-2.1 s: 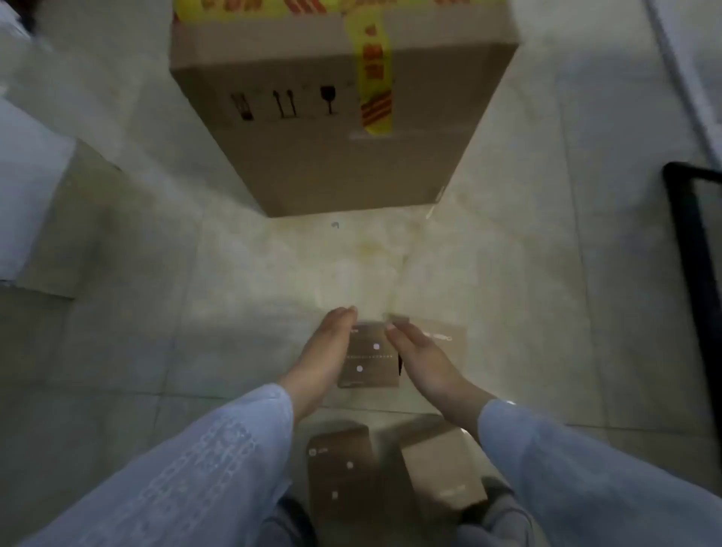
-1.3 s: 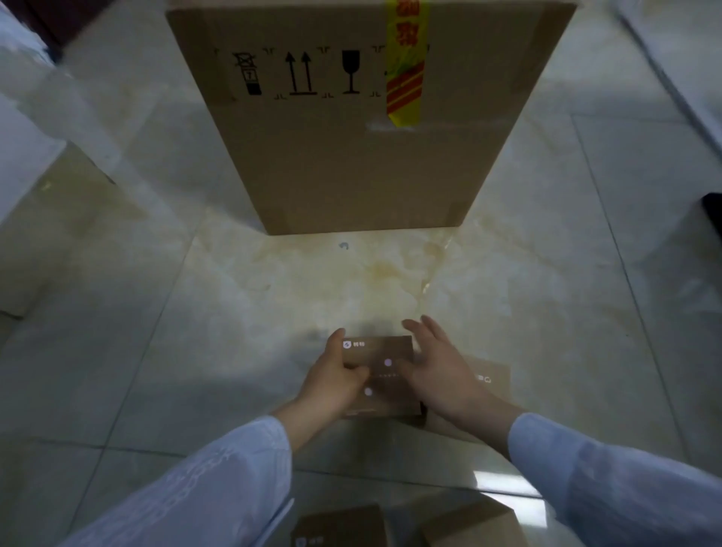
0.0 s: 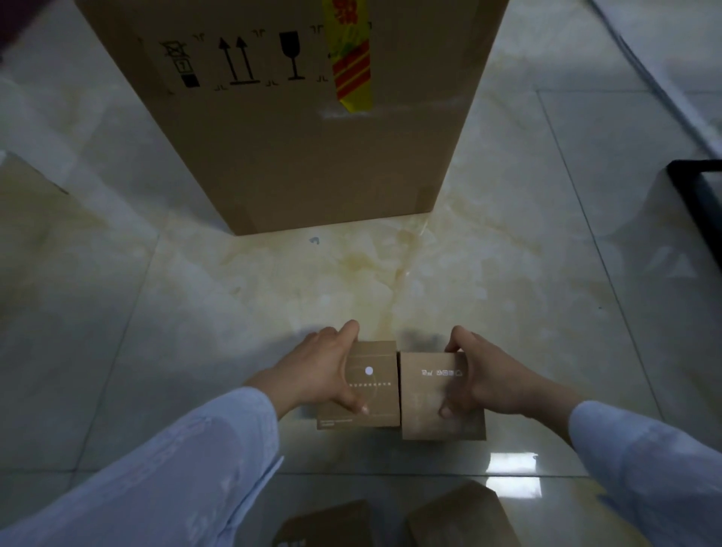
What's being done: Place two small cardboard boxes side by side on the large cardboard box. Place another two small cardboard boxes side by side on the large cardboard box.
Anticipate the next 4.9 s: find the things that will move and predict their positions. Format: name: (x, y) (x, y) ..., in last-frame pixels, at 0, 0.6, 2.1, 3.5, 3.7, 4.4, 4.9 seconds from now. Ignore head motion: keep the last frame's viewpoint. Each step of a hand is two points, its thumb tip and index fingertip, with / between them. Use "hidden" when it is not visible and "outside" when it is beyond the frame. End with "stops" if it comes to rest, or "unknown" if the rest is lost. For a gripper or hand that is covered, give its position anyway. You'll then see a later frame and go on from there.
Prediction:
small brown box with white dots: (360, 385) (356, 366) outside outside stops
small tan box with white lettering: (441, 395) (440, 368) outside outside stops
small brown box with white dots: (326, 528) (326, 528) (326, 528) (326, 528) (326, 528) (326, 528) outside
small tan box with white lettering: (463, 520) (463, 520) (463, 520) (463, 520) (463, 520) (463, 520) outside
left hand: (368, 413)/(352, 352) (359, 368)/(321, 299) outside outside outside (402, 442)/(361, 386) outside/(359, 513)
right hand: (439, 413)/(451, 361) (435, 377)/(451, 312) outside outside outside (429, 436)/(432, 394) outside/(429, 513)

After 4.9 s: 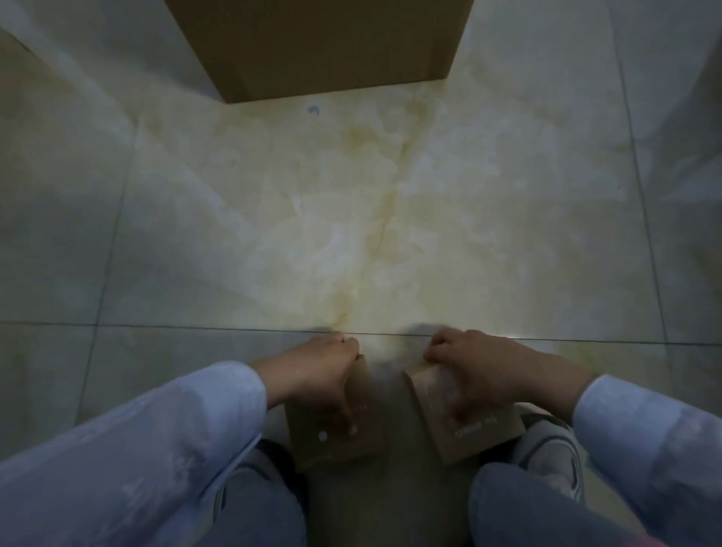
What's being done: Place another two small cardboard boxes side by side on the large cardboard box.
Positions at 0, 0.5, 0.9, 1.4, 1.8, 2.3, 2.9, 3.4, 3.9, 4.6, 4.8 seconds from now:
small brown box with white dots: (334, 423) (351, 410) (347, 295) (343, 273) (331, 142) hidden outside outside outside outside outside
small tan box with white lettering: (465, 414) (445, 368) (430, 294) (424, 268) (442, 131) hidden outside outside outside outside outside
left hand: (356, 429)/(358, 362) (377, 417)/(380, 360) (361, 294)/(368, 249) (363, 272)/(315, 257) (350, 148)/(302, 126) unknown
right hand: (449, 419)/(422, 362) (426, 370)/(415, 327) (420, 303)/(419, 233) (403, 279)/(445, 264) (423, 149)/(470, 134) unknown

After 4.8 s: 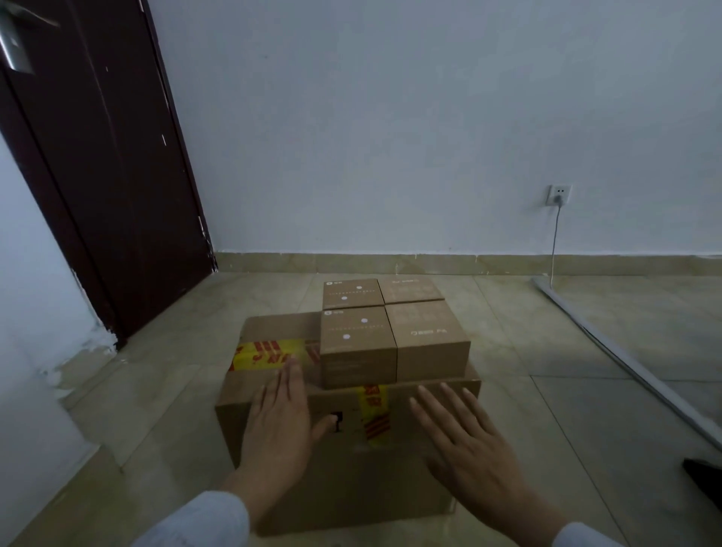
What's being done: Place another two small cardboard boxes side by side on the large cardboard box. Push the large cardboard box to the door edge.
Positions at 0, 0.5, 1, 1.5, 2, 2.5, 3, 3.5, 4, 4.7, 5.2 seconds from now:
large cardboard box with yellow tape: (350, 434) (350, 430) (326, 435) (259, 462) (217, 487) (167, 519) outside outside outside outside outside
small brown box with white dots: (352, 294) (352, 294) (352, 294) (260, 306) (218, 319) (160, 339) (79, 368) (63, 372) (40, 387) outside outside
small tan box with white lettering: (410, 291) (410, 291) (410, 291) (320, 294) (282, 303) (231, 316) (164, 334) (150, 339) (137, 345) (39, 386) outside
small brown box with white dots: (358, 344) (358, 344) (358, 344) (244, 378) (194, 403) (137, 429) (43, 469) (41, 469) (18, 489) outside outside
small tan box with white lettering: (429, 338) (429, 338) (429, 338) (322, 358) (279, 374) (228, 387) (155, 408) (153, 410) (142, 418) (72, 449) outside
left hand: (339, 407)/(294, 348) (324, 397)/(306, 361) (296, 399)/(280, 371) (212, 431)/(198, 399) (162, 466)/(144, 429) (95, 507)/(73, 469) outside outside outside outside unknown
right hand: (422, 467)/(413, 397) (445, 453)/(438, 392) (410, 454)/(407, 383) (330, 472)/(333, 396) (281, 474)/(294, 420) (236, 478)/(261, 432) (183, 511)/(207, 454) (195, 524)/(186, 451) (192, 537)/(177, 463) outside/(121, 491) outside

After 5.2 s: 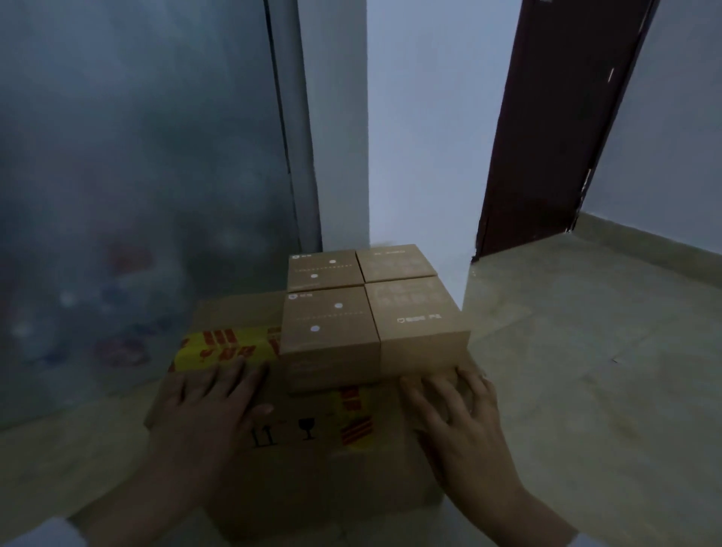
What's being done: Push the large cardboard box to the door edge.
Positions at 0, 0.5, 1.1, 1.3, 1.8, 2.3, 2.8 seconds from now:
large cardboard box with yellow tape: (316, 429) (255, 412) (210, 398) (222, 373) (222, 346) (228, 336) (225, 336)
small brown box with white dots: (325, 271) (262, 268) (208, 258) (219, 243) (223, 232) (221, 227) (216, 226)
small tan box with white lettering: (395, 264) (332, 260) (273, 246) (277, 232) (277, 223) (271, 216) (266, 216)
small brown box with white dots: (331, 335) (271, 329) (226, 317) (238, 293) (245, 274) (249, 263) (243, 263)
small tan box with white lettering: (419, 325) (359, 314) (305, 295) (311, 275) (310, 259) (307, 246) (300, 246)
left hand: (267, 395)/(245, 399) (204, 389)/(188, 397) (165, 384)/(153, 381) (185, 355)/(173, 359) (196, 346)/(185, 322) (210, 334)/(197, 310) (201, 295)/(200, 290)
right hand: (420, 427)/(410, 378) (359, 404)/(349, 368) (327, 375)/(307, 343) (327, 341)/(317, 316) (315, 320)/(317, 304) (320, 306)/(315, 287) (280, 309)/(305, 281)

